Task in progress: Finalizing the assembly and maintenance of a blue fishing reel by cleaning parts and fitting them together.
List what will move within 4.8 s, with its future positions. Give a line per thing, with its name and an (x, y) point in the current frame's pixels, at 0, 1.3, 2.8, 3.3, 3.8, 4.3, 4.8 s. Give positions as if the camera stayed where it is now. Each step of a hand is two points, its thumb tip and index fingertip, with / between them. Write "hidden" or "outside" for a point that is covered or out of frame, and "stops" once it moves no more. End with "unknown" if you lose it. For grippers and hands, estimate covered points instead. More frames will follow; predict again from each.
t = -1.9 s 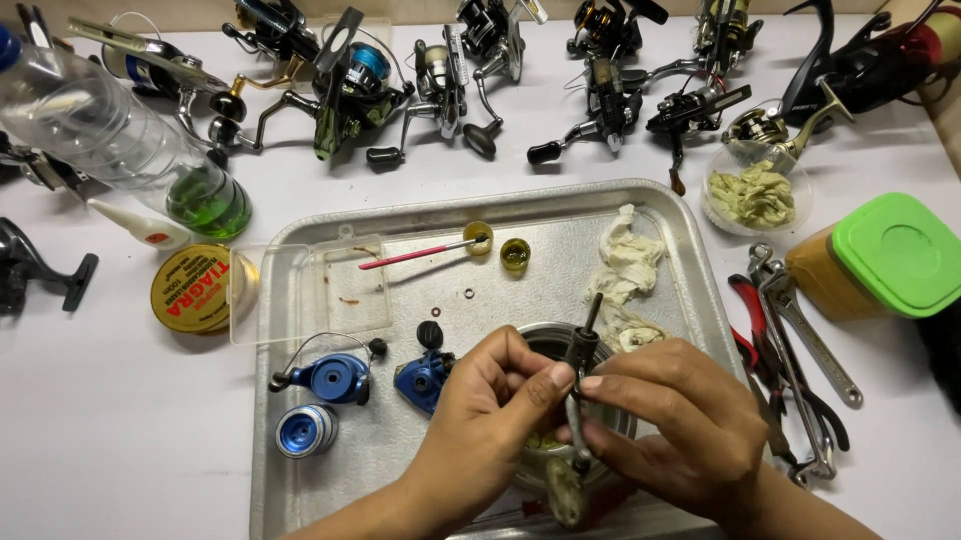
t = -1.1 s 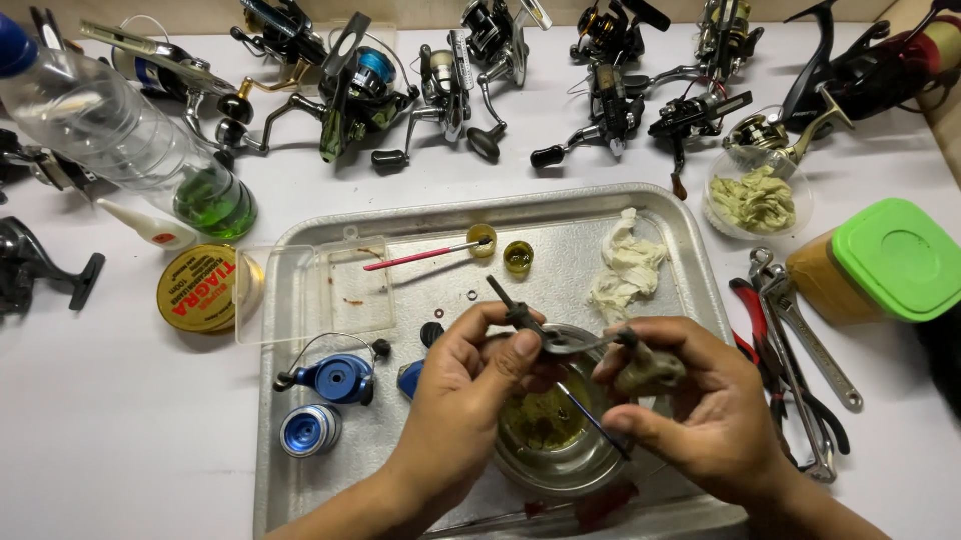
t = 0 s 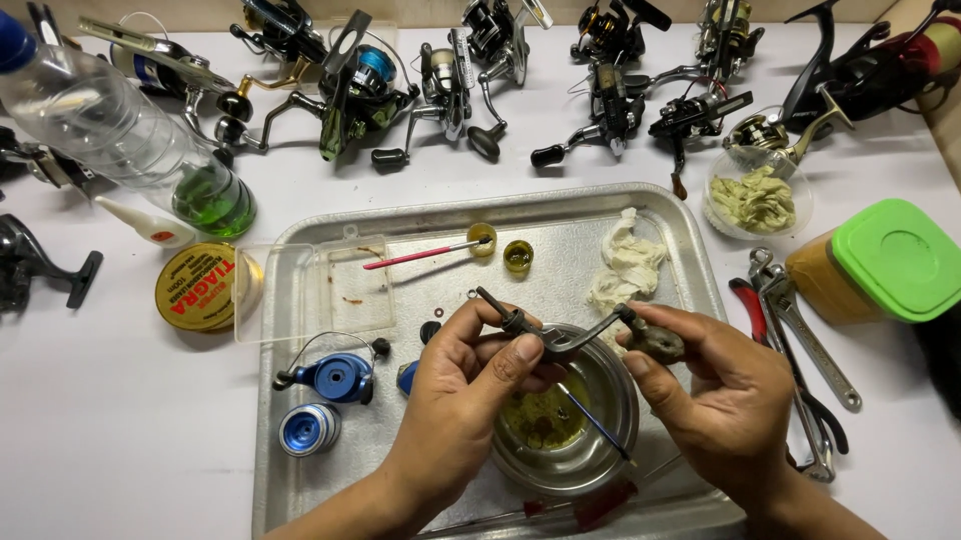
reel crank handle with olive knob: (575, 342) (568, 336) (590, 350) (608, 338) (572, 335) (533, 341) (564, 351)
left hand: (535, 343)/(525, 335) (525, 341)/(510, 329) (551, 365)/(538, 350) (553, 360)/(533, 345) (532, 339)/(518, 332) (490, 343)/(478, 332) (518, 345)/(508, 339)
right hand: (631, 360)/(640, 312) (634, 369)/(680, 300) (684, 342)/(659, 315) (676, 341)/(681, 306) (773, 305)/(763, 298) (661, 331)/(662, 276) (620, 420)/(638, 360)

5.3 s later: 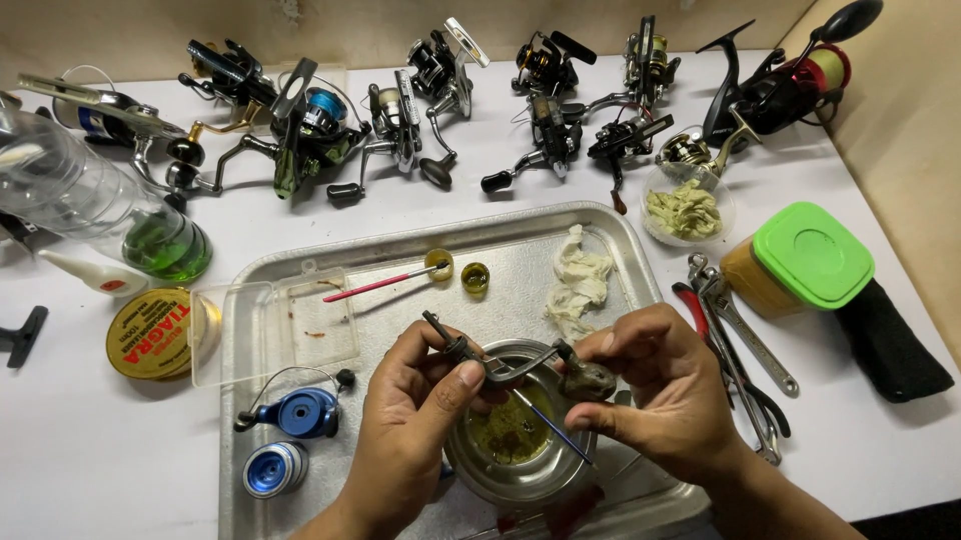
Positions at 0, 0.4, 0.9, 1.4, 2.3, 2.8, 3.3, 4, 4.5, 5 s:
reel crank handle with olive knob: (520, 370) (523, 376) (528, 383) (531, 388) (537, 392) (537, 383) (532, 381) (534, 394) (534, 379) (523, 366)
left hand: (475, 370)/(463, 361) (477, 378)/(462, 361) (487, 389)/(470, 376) (490, 400)/(485, 381) (503, 408)/(498, 383) (504, 400)/(496, 376) (496, 394)/(480, 377) (505, 393)/(496, 379) (504, 388)/(491, 377) (483, 373)/(470, 364)
right hand: (576, 426)/(613, 351) (570, 436)/(596, 382) (570, 440)/(593, 388) (629, 362)/(627, 362) (561, 395)/(551, 376) (571, 382)/(573, 374) (595, 366)/(592, 357) (570, 391)/(547, 397) (570, 390)/(576, 369) (607, 362)/(587, 339)

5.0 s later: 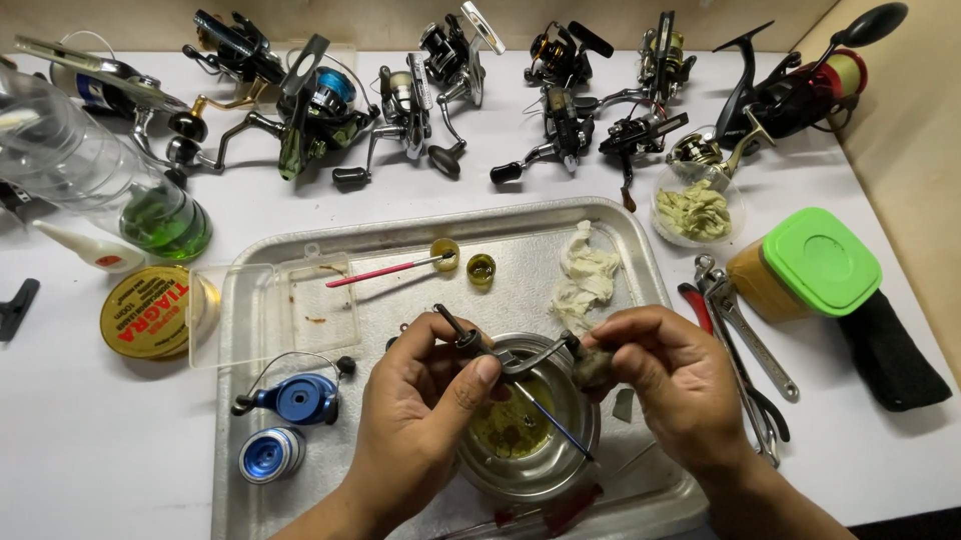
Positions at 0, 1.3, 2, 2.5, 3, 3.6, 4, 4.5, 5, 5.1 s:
reel crank handle with olive knob: (533, 360) (520, 360) (530, 412) (530, 390) (528, 381) (528, 394) (385, 459) (409, 439) (343, 492) (324, 506)
left hand: (493, 365)/(480, 356) (487, 360)/(471, 351) (506, 382)/(509, 362) (506, 369)/(511, 345) (505, 365)/(509, 337) (491, 361)/(492, 340) (394, 419)/(404, 387) (381, 455)/(403, 431) (490, 424)/(497, 432) (551, 424)/(543, 424)
right hand: (619, 359)/(598, 335) (615, 351)/(585, 350) (607, 348)/(597, 370) (592, 389)/(567, 358) (583, 396)/(574, 370) (607, 376)/(582, 355) (585, 373)/(586, 333) (580, 371)/(582, 333) (595, 361)/(583, 315) (596, 360)/(584, 315)

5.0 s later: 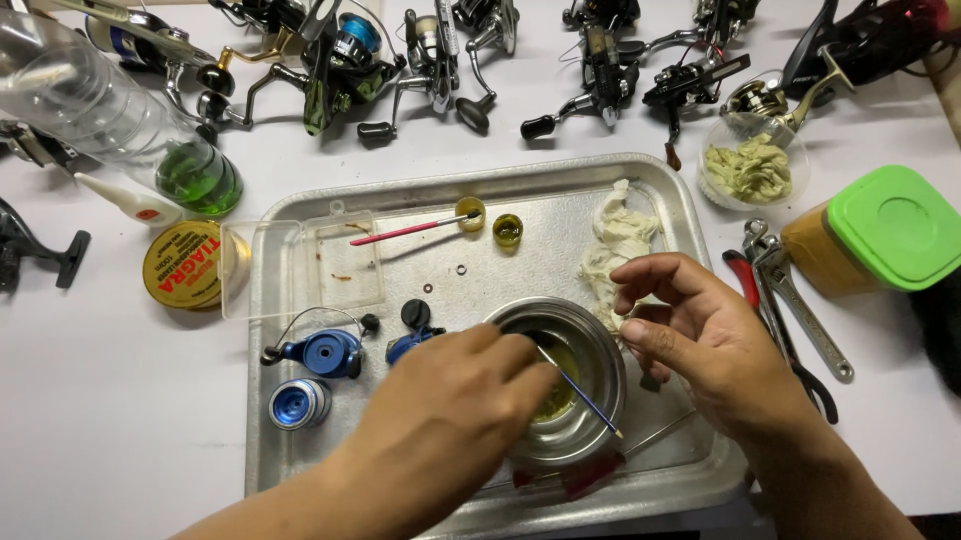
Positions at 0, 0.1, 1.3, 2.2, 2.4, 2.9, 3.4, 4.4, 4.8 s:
blue-handled small brush: (580, 391) (580, 391) (535, 387) (534, 384) (533, 383) (549, 363) (537, 363) (556, 380) (635, 338)
left hand: (512, 388)/(520, 397) (576, 392)/(568, 391) (555, 385)/(554, 396) (548, 372)/(539, 369) (562, 380)/(556, 384) (571, 374)/(566, 354) (553, 370)/(560, 358) (456, 324)/(500, 289) (502, 356)/(532, 313)
right hand: (626, 329)/(616, 281) (627, 328)/(617, 280) (572, 366)/(565, 315) (575, 365)/(565, 324) (572, 361)/(562, 323) (582, 358)/(577, 325) (584, 358)/(580, 333) (563, 378)/(560, 362) (601, 337)/(615, 336)

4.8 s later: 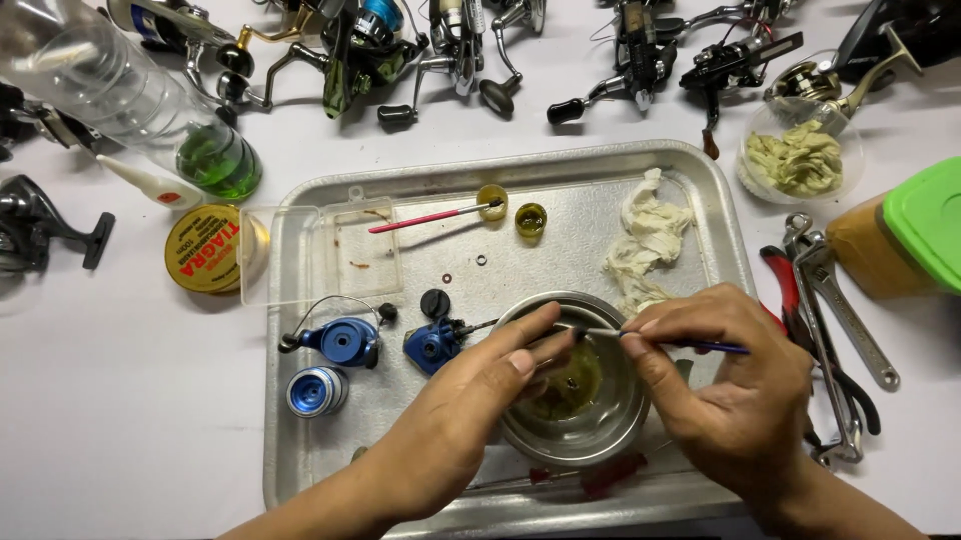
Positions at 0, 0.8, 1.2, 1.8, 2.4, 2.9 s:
blue-handled small brush: (668, 341) (626, 341) (629, 367) (658, 355) (698, 333) (696, 373)
left hand: (525, 355)/(556, 308) (483, 315)/(560, 307) (483, 303)/(569, 296) (558, 390)/(577, 307) (562, 399)/(588, 364) (562, 431)/(611, 364)
right hand: (630, 337)/(646, 337) (612, 350)/(615, 339) (593, 368)/(607, 363) (621, 356)/(639, 353) (659, 329)/(671, 333) (646, 374)/(667, 369)

